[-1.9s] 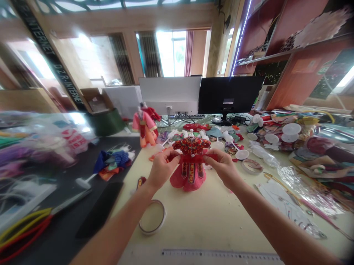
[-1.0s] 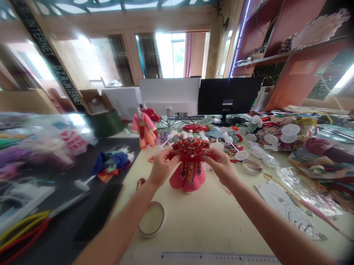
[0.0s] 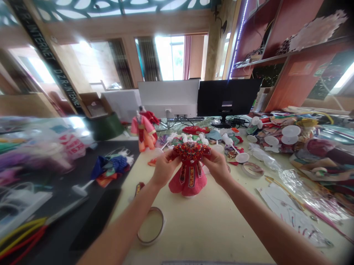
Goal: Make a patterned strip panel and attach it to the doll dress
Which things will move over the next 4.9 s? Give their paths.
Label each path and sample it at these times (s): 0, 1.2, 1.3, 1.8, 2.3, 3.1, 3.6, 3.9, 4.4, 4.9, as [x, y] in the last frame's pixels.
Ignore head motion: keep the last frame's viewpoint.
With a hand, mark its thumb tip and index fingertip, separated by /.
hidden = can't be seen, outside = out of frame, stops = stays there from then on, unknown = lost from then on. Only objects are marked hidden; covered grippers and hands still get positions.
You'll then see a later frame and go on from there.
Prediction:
red doll dress with beaded collar on a small mannequin: [189, 168] [190, 168] [190, 168] [191, 171] [191, 172] [191, 171] [190, 171] [188, 172] [185, 174] [185, 175]
left hand: [184, 156]/[184, 153] [191, 156]/[190, 156] [190, 156]/[189, 156] [190, 157]/[191, 156] [190, 160]/[193, 157] [193, 158]/[197, 155] [181, 153]/[182, 149] [188, 168]/[186, 158] [185, 168]/[185, 162] [182, 167]/[183, 163]
right hand: [199, 156]/[195, 151] [197, 157]/[193, 155] [196, 158]/[193, 156] [195, 161]/[192, 157] [195, 164]/[193, 161] [195, 164]/[192, 160] [194, 161]/[193, 162] [193, 165]/[192, 164] [194, 169]/[193, 169] [193, 167]/[192, 164]

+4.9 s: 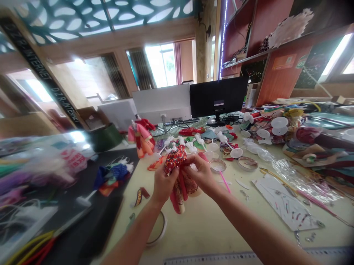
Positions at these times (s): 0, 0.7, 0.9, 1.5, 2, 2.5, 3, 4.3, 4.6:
left hand: [176, 168]/[177, 164] [176, 167]/[176, 165] [177, 166]/[177, 164] [178, 165]/[179, 166] [178, 165]/[180, 167] [178, 166]/[181, 168] [176, 170]/[181, 172] [181, 164]/[182, 169] [179, 164]/[181, 169]
right hand: [185, 167]/[184, 164] [186, 163]/[183, 165] [186, 164]/[186, 166] [188, 164]/[189, 168] [186, 168]/[185, 171] [184, 168]/[181, 170] [185, 169]/[179, 170] [239, 180]/[241, 178] [241, 175]/[245, 179]

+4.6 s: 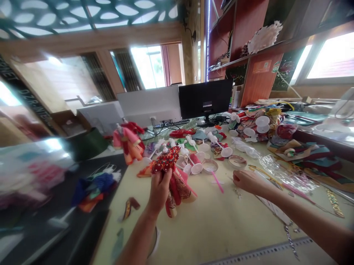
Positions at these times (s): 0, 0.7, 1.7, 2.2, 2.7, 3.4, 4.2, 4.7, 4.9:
left hand: [170, 169]/[172, 174] [173, 171]/[173, 177] [172, 172]/[174, 179] [169, 171]/[171, 174] [173, 170]/[175, 170] [172, 172]/[173, 177] [174, 173]/[177, 174] [177, 174]/[179, 180] [175, 172]/[177, 176]
right hand: [232, 174]/[236, 178] [182, 173]/[185, 181] [179, 175]/[180, 181] [183, 176]/[185, 183] [175, 169]/[175, 176] [184, 181]/[182, 184] [182, 176]/[180, 182] [184, 177]/[182, 180] [186, 180]/[182, 181]

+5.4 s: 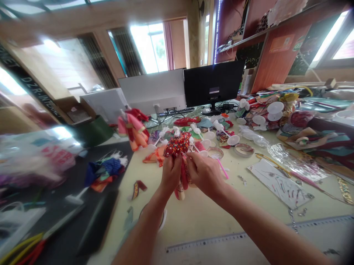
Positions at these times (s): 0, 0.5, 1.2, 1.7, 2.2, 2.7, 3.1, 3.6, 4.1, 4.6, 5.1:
right hand: [189, 159]/[187, 161] [189, 158]/[188, 164] [189, 161]/[186, 163] [190, 162]/[188, 165] [189, 160]/[189, 166] [189, 163]/[184, 163] [188, 160]/[185, 159] [187, 159]/[185, 160] [186, 160]/[184, 162] [231, 164]/[229, 168] [200, 175]/[192, 162]

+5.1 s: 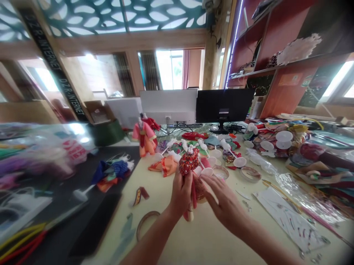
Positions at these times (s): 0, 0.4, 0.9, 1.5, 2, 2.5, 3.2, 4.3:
left hand: [190, 171]/[193, 169] [190, 186]/[183, 168] [190, 177]/[188, 170] [188, 181]/[185, 169] [184, 188]/[182, 187] [181, 185]/[182, 187] [188, 191]/[187, 188] [177, 190]/[174, 185]
right hand: [206, 191]/[200, 177] [191, 186]/[190, 182] [196, 186]/[189, 173] [200, 181]/[197, 165] [201, 175]/[197, 173] [206, 173]/[202, 173] [207, 181]/[201, 177] [204, 179]/[201, 179]

